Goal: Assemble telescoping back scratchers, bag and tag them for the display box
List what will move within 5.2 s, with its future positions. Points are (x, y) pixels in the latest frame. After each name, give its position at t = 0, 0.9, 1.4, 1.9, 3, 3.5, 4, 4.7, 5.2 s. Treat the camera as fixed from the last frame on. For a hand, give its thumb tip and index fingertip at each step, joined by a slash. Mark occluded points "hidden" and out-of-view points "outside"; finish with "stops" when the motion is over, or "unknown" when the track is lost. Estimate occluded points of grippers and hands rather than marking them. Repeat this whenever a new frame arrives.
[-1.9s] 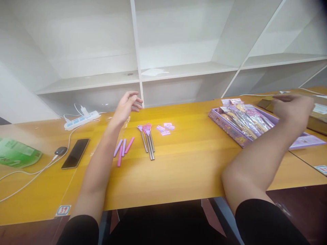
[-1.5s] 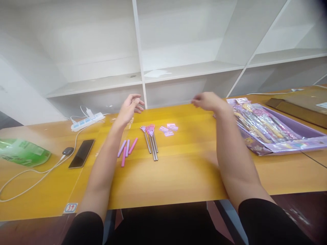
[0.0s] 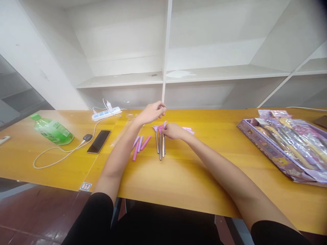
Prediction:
telescoping metal rod with purple claw: (162, 141) (166, 101) (156, 95) (135, 83) (134, 81) (133, 79) (139, 78) (142, 80) hidden
purple handle grip: (140, 144) (140, 144) (141, 145) (145, 129) (176, 107) (176, 106) (191, 107) (197, 113) (189, 116)
left hand: (165, 109)/(165, 110) (168, 109)/(163, 116) (163, 102)/(162, 106) (142, 78)/(140, 84) (124, 67)/(127, 76) (126, 66)/(127, 76) (138, 69)/(135, 74) (152, 82)/(147, 92) (173, 102)/(163, 102)
right hand: (159, 131)/(164, 135) (169, 112)/(165, 117) (142, 151)/(141, 150) (150, 135)/(151, 136) (184, 119)/(196, 120) (184, 117)/(192, 117) (186, 111)/(188, 108) (185, 116)/(191, 114) (178, 118)/(189, 120)

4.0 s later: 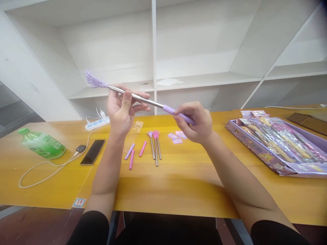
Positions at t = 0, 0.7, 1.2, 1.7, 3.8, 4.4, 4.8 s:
telescoping metal rod with purple claw: (128, 94) (128, 99) (137, 100) (143, 101) (151, 124) (162, 120) (166, 110)
purple handle grip: (178, 115) (183, 120) (176, 123) (174, 123) hidden hidden (142, 110)
left hand: (129, 83)/(126, 87) (141, 94)/(138, 102) (161, 112)/(154, 111) (162, 113)/(164, 114) (149, 127)/(147, 124) (158, 122)/(157, 123) (158, 112)/(157, 112)
right hand: (175, 118)/(176, 116) (174, 123)/(179, 121) (168, 125)/(177, 127) (169, 119)/(187, 124) (174, 135)/(175, 132) (165, 121)/(164, 123) (173, 113)/(167, 114)

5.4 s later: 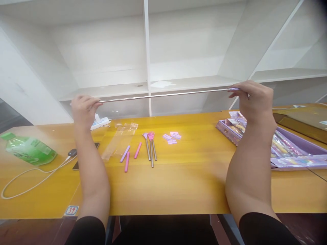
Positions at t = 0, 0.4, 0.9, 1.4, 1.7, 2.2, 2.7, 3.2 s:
telescoping metal rod with purple claw: (171, 95) (176, 94) (177, 91) (180, 92) (179, 91) (175, 101) (165, 111) (165, 109)
purple handle grip: (112, 107) (90, 103) (85, 97) (92, 100) (95, 98) (136, 108) (148, 113) (145, 112)
left hand: (101, 102)/(101, 103) (102, 103)/(99, 102) (100, 99)/(84, 97) (101, 98)/(96, 99) (102, 98)/(99, 100) (141, 111)/(137, 108) (154, 117)/(147, 114) (145, 112)/(149, 111)
right hand: (235, 92)/(228, 91) (247, 89)/(236, 92) (246, 93)/(240, 91) (247, 94)/(246, 92) (247, 92)/(243, 91) (203, 98)/(197, 100) (179, 111)/(171, 113) (171, 109)/(171, 109)

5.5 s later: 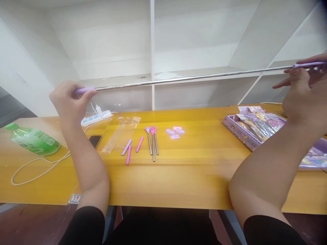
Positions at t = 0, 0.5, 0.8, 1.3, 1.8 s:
telescoping metal rod with purple claw: (199, 78) (198, 79) (195, 80) (174, 90) (173, 97)
purple handle grip: (84, 91) (83, 91) (81, 91) (138, 96) (144, 98)
left hand: (98, 87)/(85, 96) (98, 90)/(88, 95) (95, 88)/(86, 94) (147, 93)/(139, 98) (155, 98)/(145, 100)

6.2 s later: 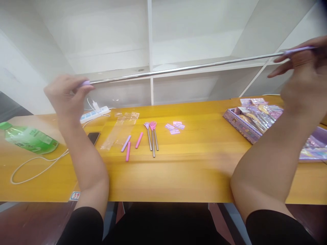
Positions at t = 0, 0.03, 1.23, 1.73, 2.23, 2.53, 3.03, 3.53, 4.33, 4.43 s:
telescoping metal rod with purple claw: (194, 67) (192, 66) (174, 88) (179, 94) (181, 94) (187, 91) (196, 86) (199, 103) (185, 87) (184, 87)
purple handle grip: (84, 84) (92, 82) (147, 101) (170, 118) (173, 117) (178, 115) (195, 115) hidden hidden hidden
clear plastic bag: (111, 131) (111, 131) (111, 131) (115, 128) (114, 108) (113, 88) (101, 73) (112, 85) (108, 88) (101, 89)
left hand: (96, 82)/(94, 85) (105, 83)/(102, 84) (128, 89)/(129, 86) (124, 117)/(121, 113) unknown

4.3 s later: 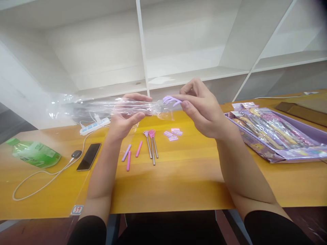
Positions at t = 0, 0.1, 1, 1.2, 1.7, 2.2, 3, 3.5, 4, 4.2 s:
telescoping metal rod with purple claw: (174, 101) (173, 101) (175, 102) (173, 107) (172, 116) (168, 115) (145, 105) (129, 101) (120, 98) (116, 96)
purple handle grip: hidden hidden hidden hidden hidden hidden (186, 105) (165, 111) (157, 107) (149, 108)
clear plastic bag: (110, 107) (105, 108) (99, 113) (97, 122) (99, 125) (113, 107) (74, 89) (70, 82) (107, 94) (109, 94)
left hand: (146, 116)/(145, 100) (146, 118)/(144, 99) (149, 119)/(142, 98) (154, 126)/(148, 103) (157, 123)/(152, 106) (166, 118)/(165, 107) (142, 100)/(141, 97) (130, 94)/(138, 96) (142, 97)/(150, 101) (134, 94)/(144, 100)
right hand: (184, 104)/(166, 103) (182, 104)/(168, 100) (183, 105)/(175, 107) (180, 110)/(175, 112) (172, 120)/(183, 117) (167, 119)/(178, 116) (182, 108)/(181, 107) (162, 114)/(167, 111) (161, 115)/(168, 108) (165, 115)/(164, 113)

